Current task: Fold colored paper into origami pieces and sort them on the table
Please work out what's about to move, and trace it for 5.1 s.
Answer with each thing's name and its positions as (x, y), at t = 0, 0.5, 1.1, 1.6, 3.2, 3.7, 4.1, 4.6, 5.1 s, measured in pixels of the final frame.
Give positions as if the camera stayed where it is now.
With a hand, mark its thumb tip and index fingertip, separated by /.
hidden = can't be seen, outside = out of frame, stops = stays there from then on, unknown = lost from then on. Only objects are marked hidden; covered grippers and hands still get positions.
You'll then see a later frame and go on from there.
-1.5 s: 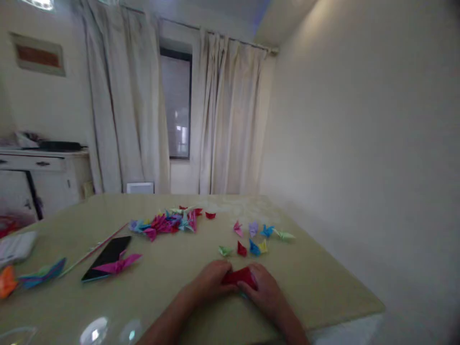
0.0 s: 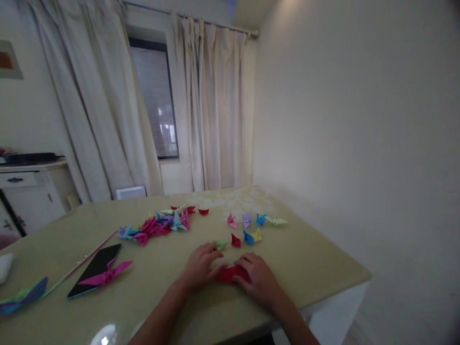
stack of folded paper triangles with red one: (232, 275) (223, 289) (234, 294) stops
pale teal paper crane: (178, 222) (179, 221) (215, 229) (209, 238) (270, 221) stops
pink paper airplane: (185, 219) (185, 219) (185, 219) (185, 219) (185, 219) (185, 219) (188, 224) (189, 231) (191, 240)
light blue paper boat: hidden hidden (176, 228) (176, 228) (176, 228) (176, 228) (176, 228) (183, 235) (177, 249)
red paper boat: hidden hidden hidden hidden hidden hidden (169, 237) (171, 246) (164, 259)
pale green paper pinwheel: hidden hidden hidden hidden (179, 210) (179, 210) (175, 212) (179, 211) (180, 221)
left hand: (227, 261)/(223, 259) (179, 223)/(179, 225) (210, 229)/(210, 232) (203, 236)/(206, 237) (177, 206)/(167, 203) unknown
right hand: (234, 278)/(234, 267) (230, 285)/(225, 273) (222, 237)/(218, 227) (210, 238)/(207, 239) (275, 218)/(272, 215) (233, 216)/(230, 208) unknown

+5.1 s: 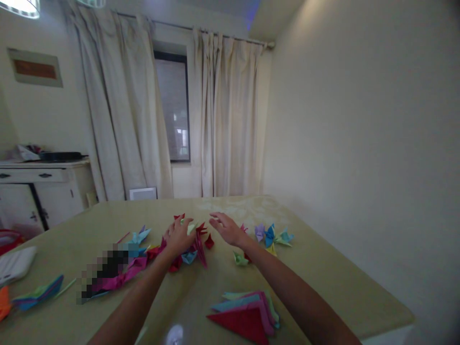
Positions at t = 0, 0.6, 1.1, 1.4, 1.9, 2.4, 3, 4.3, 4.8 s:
pink paper airplane: (201, 249) hidden hidden hidden hidden (215, 235) (239, 243) (233, 320) (234, 323)
pink paper airplane: hidden hidden hidden hidden hidden hidden hidden (204, 233) (239, 264)
left hand: (194, 230)/(191, 221) (204, 256)/(204, 243) (205, 256)/(207, 246) (203, 254)/(209, 250) (199, 250)/(198, 243) (207, 242)/(209, 241) (213, 251)/(220, 244) (196, 239)/(199, 237) (225, 266)/(232, 263)
right hand: (209, 220)/(207, 216) (248, 237)/(240, 240) (247, 239)/(239, 243) (247, 239)/(239, 242) (247, 239)/(239, 243) (247, 239)/(239, 242) (245, 242)/(244, 247) (246, 320)/(241, 304) (235, 265)/(229, 261)

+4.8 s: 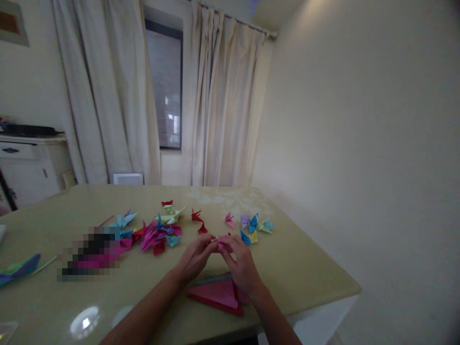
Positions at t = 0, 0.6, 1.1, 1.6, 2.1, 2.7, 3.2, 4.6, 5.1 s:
pink paper airplane: (224, 245) (226, 271) (224, 276) stops
red paper boat: (203, 230) (203, 230) (201, 229) (201, 230) (193, 230) (197, 231) hidden hidden hidden
left hand: (210, 248)/(217, 245) (198, 236)/(202, 226) (200, 239)/(206, 236) (198, 238)/(202, 238) (198, 240)/(201, 238) (197, 240)/(200, 239) (196, 241)/(197, 242) stops
right hand: (220, 246)/(214, 242) (239, 282)/(234, 283) (234, 287)/(231, 291) (235, 287)/(230, 290) stops

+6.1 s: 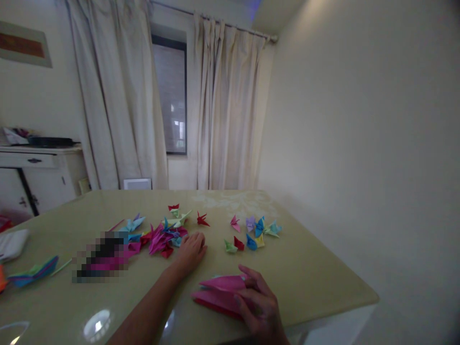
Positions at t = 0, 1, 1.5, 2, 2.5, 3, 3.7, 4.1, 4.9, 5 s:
pink paper airplane: (227, 284) (218, 275) stops
red paper boat: hidden (215, 242) (227, 248) (223, 218) (212, 221) (216, 222) (221, 225) stops
red paper crane: (203, 219) (203, 219) (203, 219) (203, 219) (203, 219) (200, 219) (293, 223) (286, 228) (282, 228) (282, 228)
light blue paper boat: (176, 241) (176, 241) (176, 241) hidden hidden hidden (189, 238) (192, 235) (209, 241) (215, 238)
left hand: (202, 245)/(203, 247) (220, 245)/(219, 239) (228, 256)/(230, 247) (189, 240)/(191, 229) (182, 238)/(186, 236) (182, 236)/(185, 234) (194, 237)/(192, 236) (197, 237)/(197, 230) (205, 248)/(207, 230) (196, 241)/(198, 228)
right hand: (240, 295)/(233, 298) (232, 280)/(239, 253) (233, 247)/(230, 250) (229, 221)/(228, 221) (211, 223)/(212, 218) (209, 219)/(210, 220) (301, 228)/(299, 227) (291, 228)/(288, 223) (212, 238)/(211, 240) (219, 235)/(217, 236)

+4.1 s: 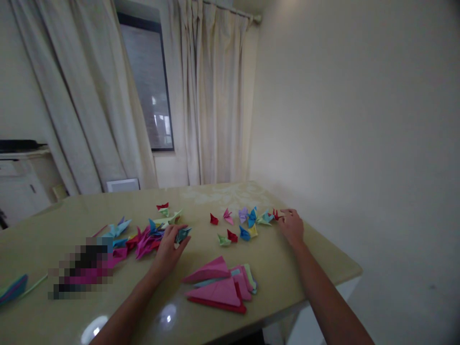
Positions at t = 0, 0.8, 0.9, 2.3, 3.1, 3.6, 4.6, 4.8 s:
light blue paper boat: (183, 234) (200, 238) (206, 234) stops
red paper boat: hidden hidden hidden (193, 237) (199, 240) (221, 217) hidden hidden
pale green paper pinwheel: (170, 219) (170, 219) (170, 219) (170, 219) (170, 219) (170, 219) (195, 225) (195, 227)
purple paper crane: hidden hidden hidden hidden hidden (163, 232) (203, 236) (204, 237)
left hand: (188, 235)/(187, 228) (197, 245)/(198, 226) (187, 240)/(189, 226) (192, 239)/(195, 233) (199, 239)/(200, 236) (159, 237)/(159, 229) (191, 243)/(199, 239) (193, 243)/(200, 240)
right hand: (282, 215)/(279, 211) (204, 234)/(203, 236) (211, 230)/(209, 232) (202, 244)/(199, 234) (202, 242)/(200, 242) (225, 222)/(224, 223) (199, 244)/(199, 234) (204, 241)/(202, 238)

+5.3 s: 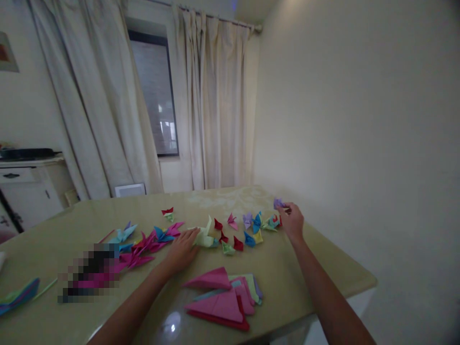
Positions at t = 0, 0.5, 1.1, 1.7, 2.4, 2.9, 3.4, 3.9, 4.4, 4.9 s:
pale green paper pinwheel: (203, 236) (198, 228) (213, 201) (219, 205) stops
purple paper crane: (279, 205) (295, 220) (293, 221) (288, 220) (267, 219) stops
blue folded paper piece: (161, 235) (161, 235) (161, 235) (161, 235) hidden hidden (177, 221) (200, 231) (228, 221) (229, 227)
left hand: (195, 247)/(200, 232) (191, 231)/(194, 231) (215, 200)/(211, 201) (222, 209)/(225, 214) (174, 219)/(175, 215) (166, 241)/(168, 232) (176, 221)/(178, 221) (203, 239)/(202, 227) (175, 241)/(174, 236) (180, 242)/(181, 241)
right hand: (278, 204)/(280, 207) (294, 217)/(296, 220) (289, 224)/(298, 220) (287, 227)/(286, 218) (275, 228)/(272, 215) (275, 227)/(272, 216) (276, 216)/(275, 208) (202, 231)/(200, 233) (233, 218)/(228, 218) (232, 222)/(227, 218)

